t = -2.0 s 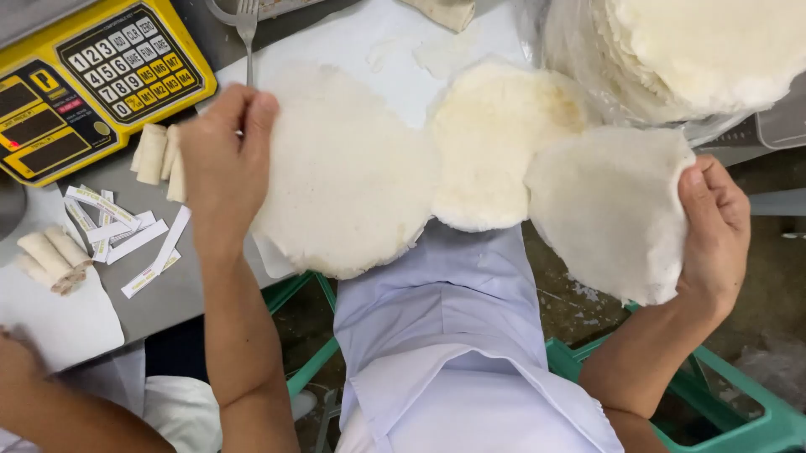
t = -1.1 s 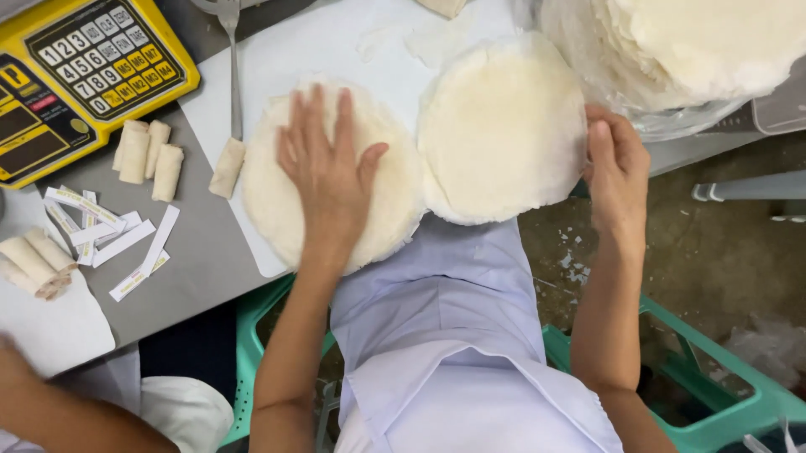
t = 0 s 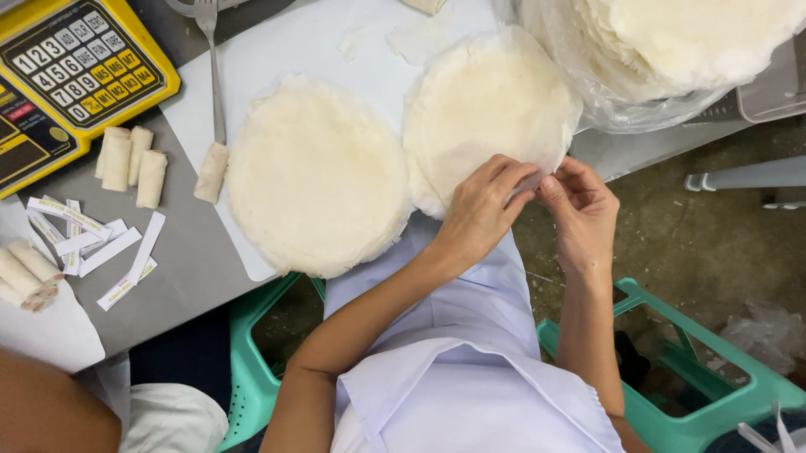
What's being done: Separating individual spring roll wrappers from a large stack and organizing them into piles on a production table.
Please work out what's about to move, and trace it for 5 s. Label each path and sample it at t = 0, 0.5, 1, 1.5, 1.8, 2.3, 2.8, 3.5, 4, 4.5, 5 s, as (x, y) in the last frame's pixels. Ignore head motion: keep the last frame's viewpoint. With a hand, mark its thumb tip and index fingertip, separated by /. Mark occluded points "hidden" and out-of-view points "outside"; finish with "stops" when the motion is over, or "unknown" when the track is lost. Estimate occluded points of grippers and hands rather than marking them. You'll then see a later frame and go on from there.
thin round spring roll wrapper: (492, 120) (487, 120) (488, 119) (487, 122) (477, 127) (477, 128) (459, 131) (471, 144) (478, 151) (496, 183) (486, 173)
left hand: (529, 189)/(537, 170) (531, 181)/(531, 172) (510, 175)/(522, 175) (520, 172)/(516, 159) (503, 154)/(501, 156) (484, 160)/(481, 168) (483, 151)/(484, 152) (484, 142)/(475, 158) (495, 146)/(505, 133) (539, 231)/(527, 120) (493, 127)/(505, 70)
right hand: (544, 177)/(553, 154) (519, 181)/(538, 158) (525, 172)/(536, 158) (538, 166)/(539, 167) (541, 170)/(541, 174) (531, 160)/(537, 162) (526, 171)/(530, 168) (543, 162)/(553, 157) (536, 155)/(529, 161) (496, 173)/(501, 144) (521, 169)/(536, 181)

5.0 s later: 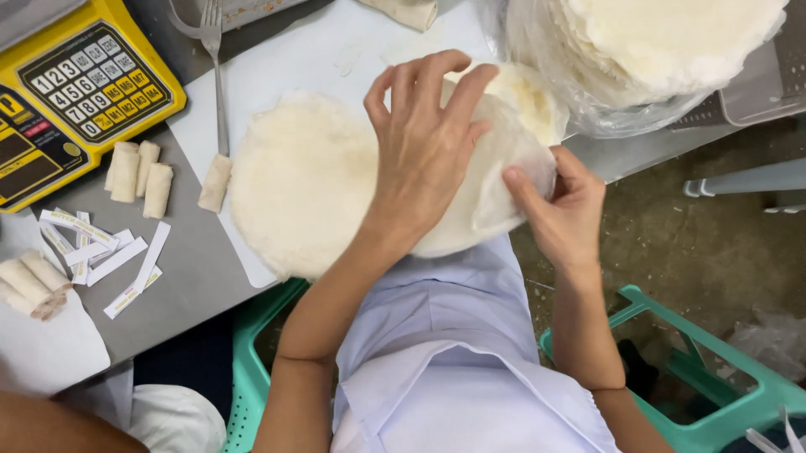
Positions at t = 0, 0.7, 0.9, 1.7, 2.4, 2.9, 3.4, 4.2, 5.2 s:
thin round spring roll wrapper: (476, 174) (483, 155) (482, 151) (473, 158) (478, 160) (483, 163) (468, 130) (150, 86) (312, 178)
thin round spring roll wrapper: hidden hidden hidden hidden hidden hidden (588, 139) (630, 202) (555, 231)
left hand: (481, 130)/(488, 75) (513, 171)/(498, 164) (505, 164)/(498, 171) (507, 156)/(496, 143) (513, 154)/(502, 162) (500, 143)/(486, 156) (428, 110)/(416, 136) (114, 40)/(111, 53) (384, 231)/(333, 153)
right hand: (510, 169)/(525, 180) (502, 178)/(516, 160) (513, 181)/(530, 155) (504, 175)/(505, 146) (517, 152)/(534, 142) (548, 152)/(544, 152) (638, 133)/(615, 182) (670, 162)/(669, 195) (546, 186)/(548, 199)

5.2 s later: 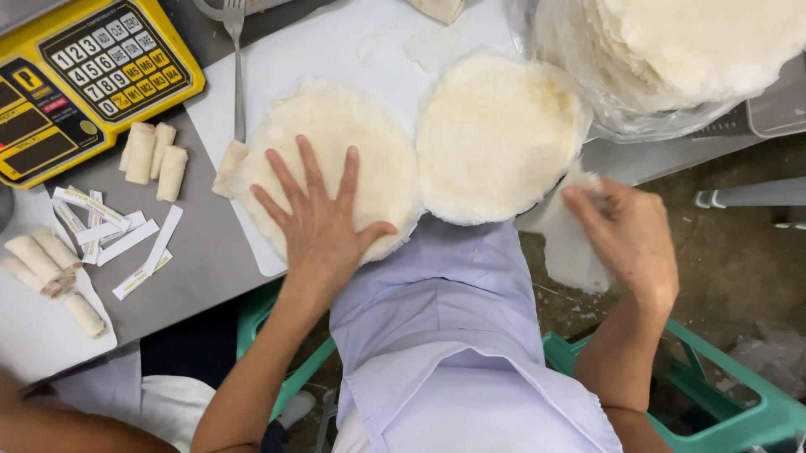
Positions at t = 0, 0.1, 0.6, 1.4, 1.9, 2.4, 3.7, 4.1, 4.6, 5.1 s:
thin round spring roll wrapper: (573, 237) (554, 258) (391, 316) (324, 175) (328, 175) stops
small stack of spring roll wrappers: (500, 138) (500, 138) (500, 138) (500, 138) (498, 138) (518, 170) (510, 151) (511, 154) stops
left hand: (397, 227)/(352, 147) (436, 262)/(402, 162) (345, 335)/(326, 334) (393, 188)/(357, 108) (404, 167)/(375, 116) (476, 151)/(467, 103) (550, 220)/(545, 164) (540, 205)/(545, 181) (544, 212)/(551, 187) (550, 194)/(555, 188)
right hand: (566, 190)/(566, 204) (524, 229)/(524, 215) (460, 323)/(463, 314) (420, 107)/(419, 75) (490, 119)/(533, 62) (547, 134)/(553, 145) (579, 175)/(571, 163) (586, 174)/(572, 154) (553, 192)/(581, 154) (538, 207)/(583, 149)

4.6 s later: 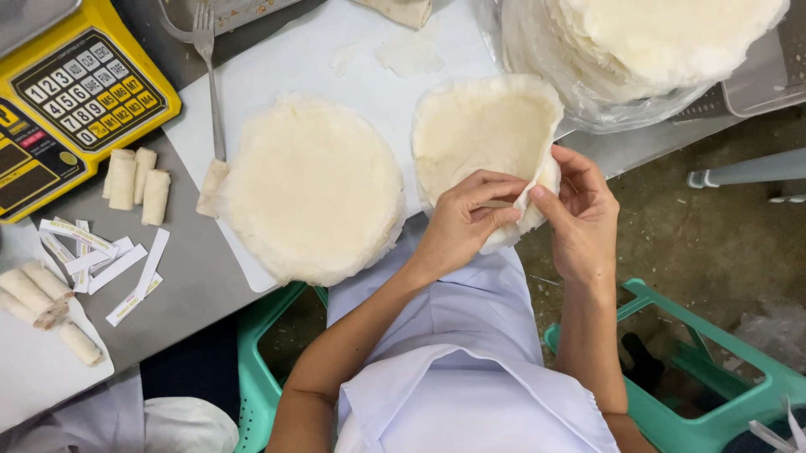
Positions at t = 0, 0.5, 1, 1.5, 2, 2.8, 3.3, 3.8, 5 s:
small stack of spring roll wrappers: (486, 154) (489, 156) (493, 154) (492, 155) (493, 154) (501, 154) (505, 165) (507, 164) (590, 178)
thin round spring roll wrapper: hidden hidden hidden hidden hidden hidden (502, 139) (471, 142) (150, 174)
left hand: (522, 209)/(527, 184) (526, 191)/(531, 185) (531, 216)/(529, 180) (524, 209)/(526, 189) (511, 188)/(516, 182) (506, 198)/(514, 196) (498, 189)/(505, 157) (469, 157)/(484, 145) (141, 127)/(150, 113)
right hand: (530, 188)/(555, 149) (515, 204)/(554, 144) (540, 200)/(560, 164) (541, 196)/(557, 163) (544, 195)/(561, 166) (531, 204)/(588, 162) (543, 218)/(546, 191) (530, 190)/(558, 152) (641, 159)/(613, 153)

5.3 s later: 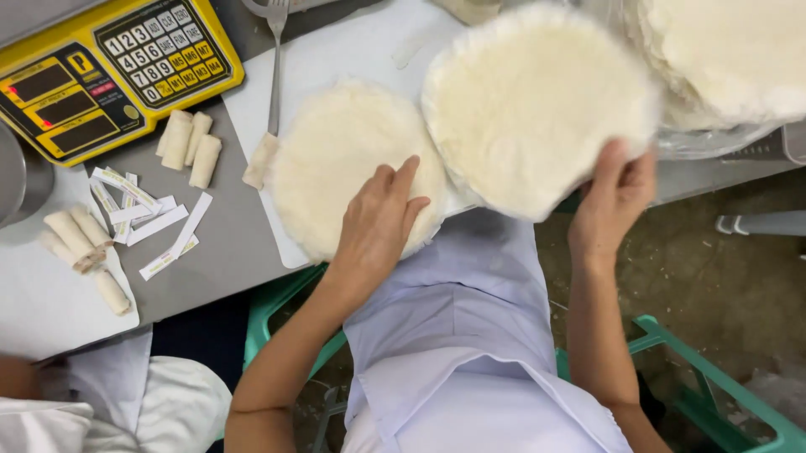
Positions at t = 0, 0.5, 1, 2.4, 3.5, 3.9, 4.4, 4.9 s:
small stack of spring roll wrappers: (539, 111) (528, 138) (528, 130) (546, 163) (590, 171) (570, 184) (568, 148) (563, 177)
thin round spring roll wrapper: hidden hidden hidden (539, 154) (533, 144) (531, 165) (520, 154) (536, 178)
left hand: (422, 198)/(415, 160) (451, 191)/(425, 132) (556, 189)/(560, 153) (556, 163)/(556, 180) (507, 130)/(504, 134) (556, 138)/(554, 142) (501, 175)/(497, 160) (565, 163)/(562, 163)
right hand: (622, 142)/(610, 134) (576, 196)/(588, 171) (569, 182)/(577, 169) (579, 202)/(582, 191) (660, 153)/(656, 150) (584, 218)/(606, 153) (621, 126)/(629, 159) (568, 163)/(575, 186)

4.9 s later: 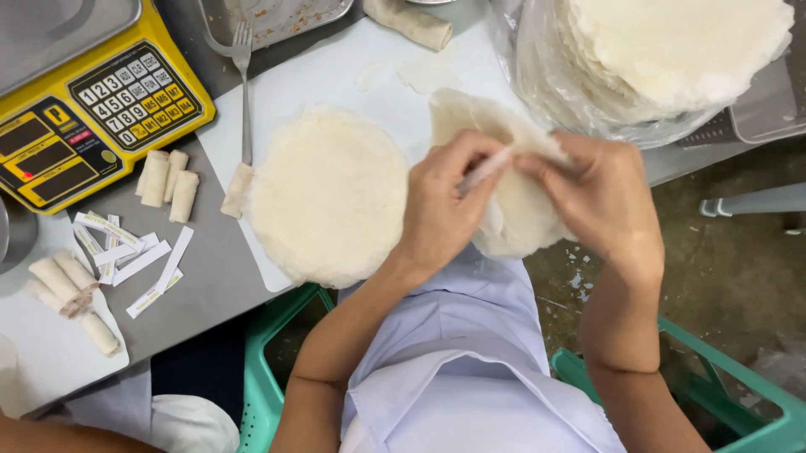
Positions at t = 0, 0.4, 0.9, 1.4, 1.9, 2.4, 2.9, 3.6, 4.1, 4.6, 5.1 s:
small stack of spring roll wrappers: (514, 176) (524, 124) (511, 161) (532, 143) (582, 133) (617, 155) (601, 151) (461, 125) (461, 125) (461, 125) (460, 131)
thin round spring roll wrapper: (485, 179) (459, 125) (468, 182) (449, 168) (437, 167) (359, 163) (131, 137) (355, 183) (282, 147) (320, 190) (321, 189)
left hand: (509, 162)/(506, 163) (455, 160)/(432, 119) (460, 151)/(458, 149) (425, 130)/(420, 135) (399, 110)/(409, 130) (268, 90)/(285, 132) (165, 60)/(172, 67) (383, 154)/(364, 168) (263, 187)/(257, 196) (322, 231)/(327, 208) (429, 246)/(411, 168)
right hand: (519, 162)/(528, 183) (552, 136)/(553, 127) (529, 143)/(546, 166) (563, 130)/(576, 141) (629, 128)/(659, 167) (690, 146)/(714, 100) (630, 135)/(632, 126) (368, 172)/(375, 133) (356, 171)/(353, 167) (441, 222)/(430, 187) (516, 182)/(484, 181)

